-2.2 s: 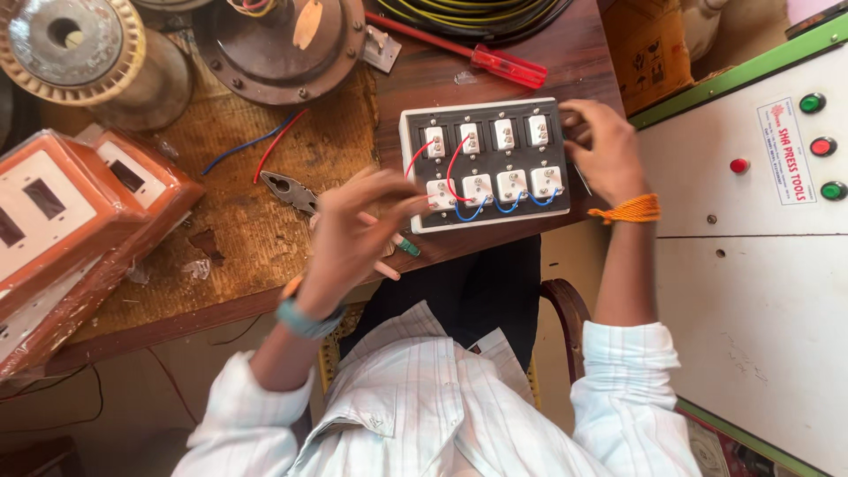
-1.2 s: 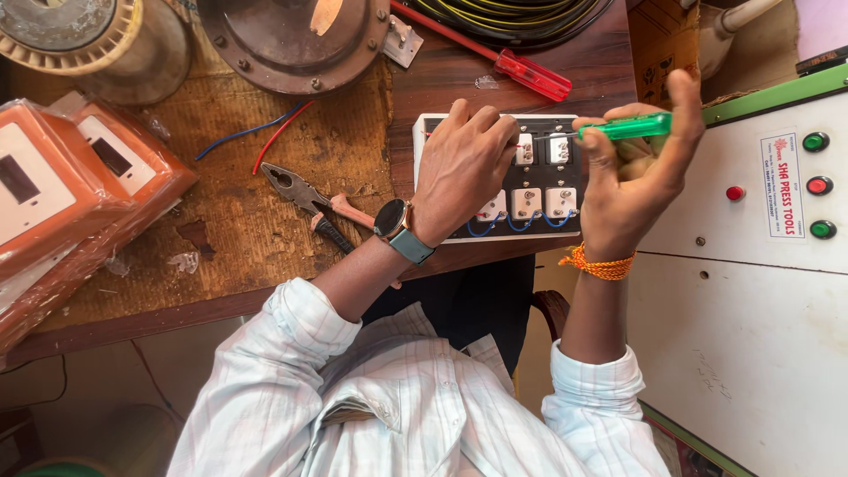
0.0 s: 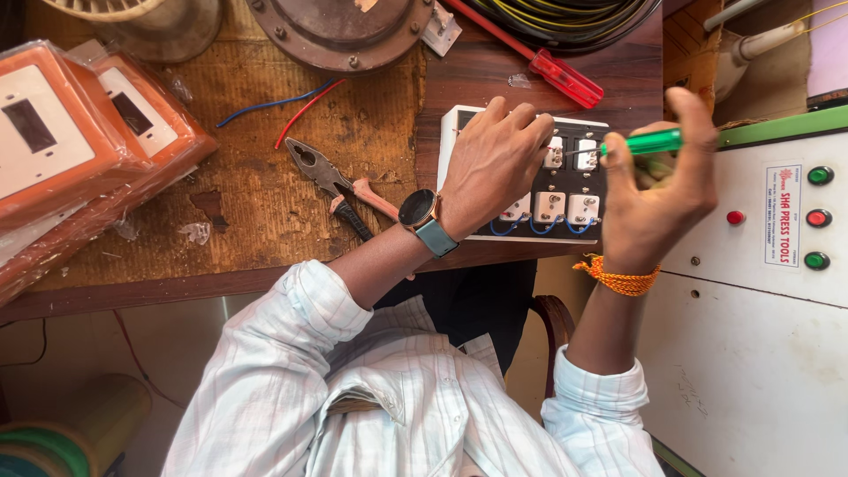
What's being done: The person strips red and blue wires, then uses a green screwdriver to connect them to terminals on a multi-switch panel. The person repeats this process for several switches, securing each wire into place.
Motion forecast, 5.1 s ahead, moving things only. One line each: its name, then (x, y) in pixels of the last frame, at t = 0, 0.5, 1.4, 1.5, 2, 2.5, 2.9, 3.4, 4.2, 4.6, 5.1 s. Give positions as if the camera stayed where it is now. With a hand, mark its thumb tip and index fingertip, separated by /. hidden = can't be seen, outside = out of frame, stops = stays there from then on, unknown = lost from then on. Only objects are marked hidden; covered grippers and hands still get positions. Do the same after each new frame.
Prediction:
green screwdriver: (628, 146) (617, 136) (616, 139) (610, 142) (603, 137) (611, 139) (620, 140) (611, 131) (605, 132) (607, 140) (610, 131)
right hand: (602, 129)/(666, 94) (592, 136)/(650, 91) (632, 148)/(648, 97) (620, 143)/(637, 94) (598, 143)/(608, 105) (598, 140)/(614, 110) (617, 134)/(644, 105) (594, 125)/(623, 90) (614, 138)/(630, 99) (608, 139)/(629, 96) (632, 129)/(636, 89)

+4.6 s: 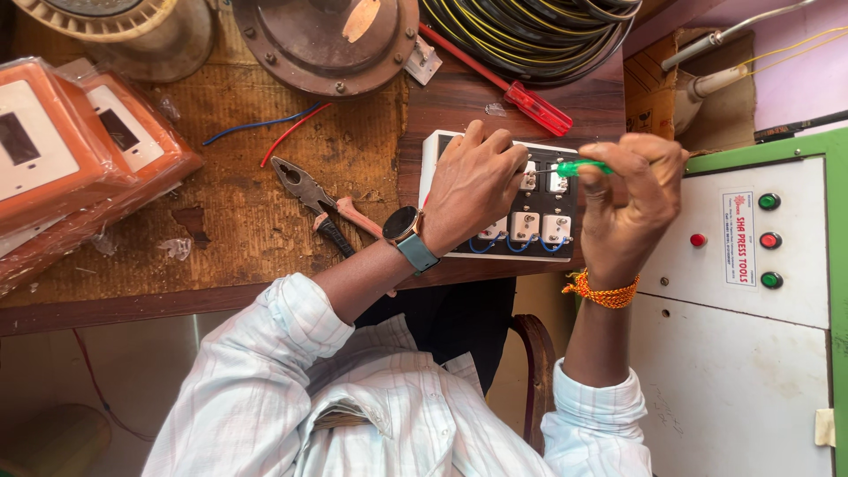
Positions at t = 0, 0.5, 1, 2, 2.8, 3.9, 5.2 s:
green screwdriver: (574, 168) (576, 160) (587, 162) (584, 171) (604, 168) (577, 163) (579, 165)
left hand: (519, 176)/(513, 165) (516, 176)/(511, 171) (526, 179)/(515, 171) (519, 176)/(517, 165) (521, 175)/(531, 170) stops
right hand: (575, 167)/(591, 130) (595, 159)/(598, 124) (576, 164)/(598, 142) (562, 172)/(587, 132) (584, 171)/(628, 155) (558, 171)/(593, 135) (559, 163)/(593, 140)

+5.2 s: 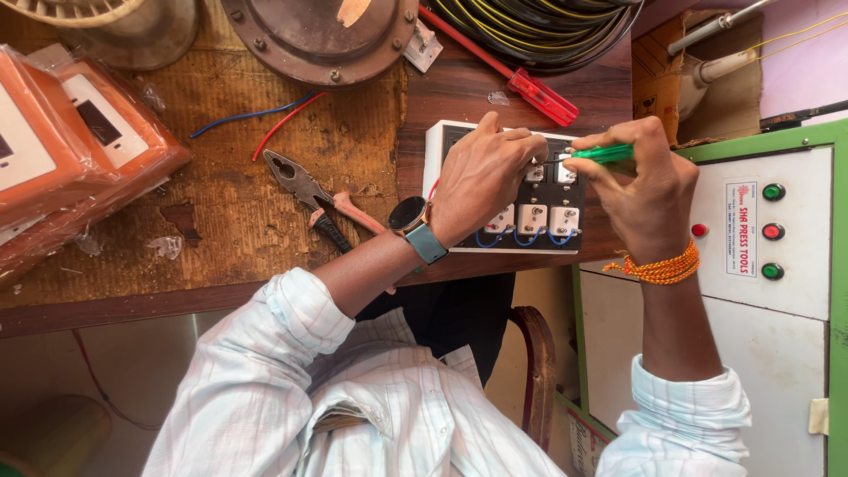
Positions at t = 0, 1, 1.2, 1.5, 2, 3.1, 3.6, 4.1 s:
green screwdriver: (590, 155) (648, 187) (620, 234) (634, 254) (629, 292) (630, 322) (624, 318) (614, 316)
short red wire: hidden hidden hidden (493, 169) (513, 167) (503, 184) (502, 175) (519, 174)
left hand: (524, 161)/(532, 158) (533, 169)/(535, 163) (534, 181)/(535, 168) (505, 250)/(524, 239) (509, 224)/(512, 202) (527, 225)/(533, 207) (506, 221)/(551, 199) (515, 219)/(585, 210)
right hand: (568, 153)/(606, 129) (620, 169)/(680, 149) (623, 222)/(673, 198) (637, 245)/(679, 231) (629, 286)/(660, 275) (631, 318)/(658, 314) (624, 313)/(652, 307) (613, 310)/(640, 305)

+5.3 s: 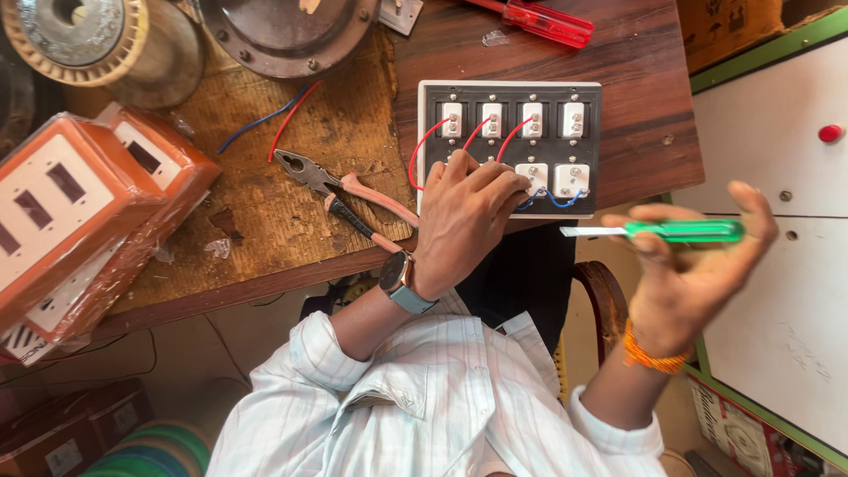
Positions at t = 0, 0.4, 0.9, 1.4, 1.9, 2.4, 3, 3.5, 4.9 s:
green screwdriver: (656, 232) (593, 191) (561, 193) (551, 183) (550, 184) (564, 179) (557, 192) (564, 185) (563, 171)
right hand: (637, 232)/(722, 194) (571, 188)/(633, 150) (550, 199)/(569, 165) (534, 194)/(545, 159) (530, 199)/(553, 160) (553, 200)/(570, 163) (544, 209)/(554, 172) (547, 195)/(567, 170) (536, 164)/(568, 145)

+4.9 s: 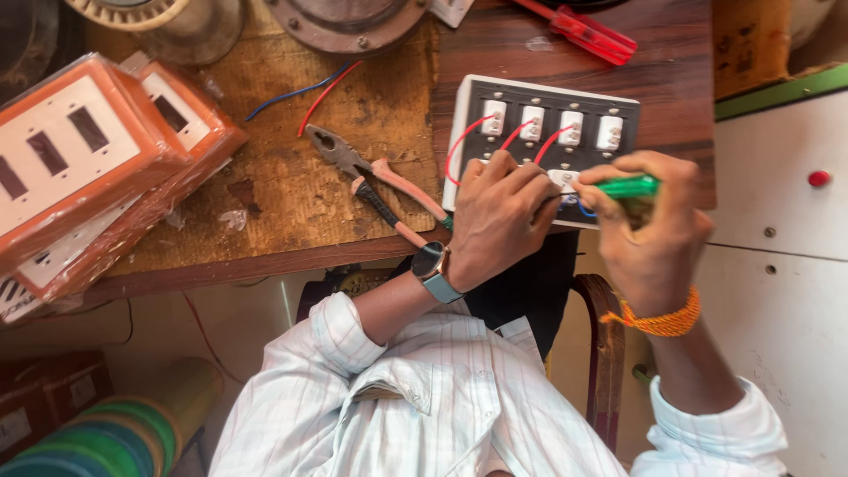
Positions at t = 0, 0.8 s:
green screwdriver: (612, 188) (632, 88)
short red wire: (546, 143) (529, 146)
left hand: (559, 201)/(544, 195) (324, 87)/(296, 25)
right hand: (583, 178)/(622, 163) (654, 138)/(670, 125)

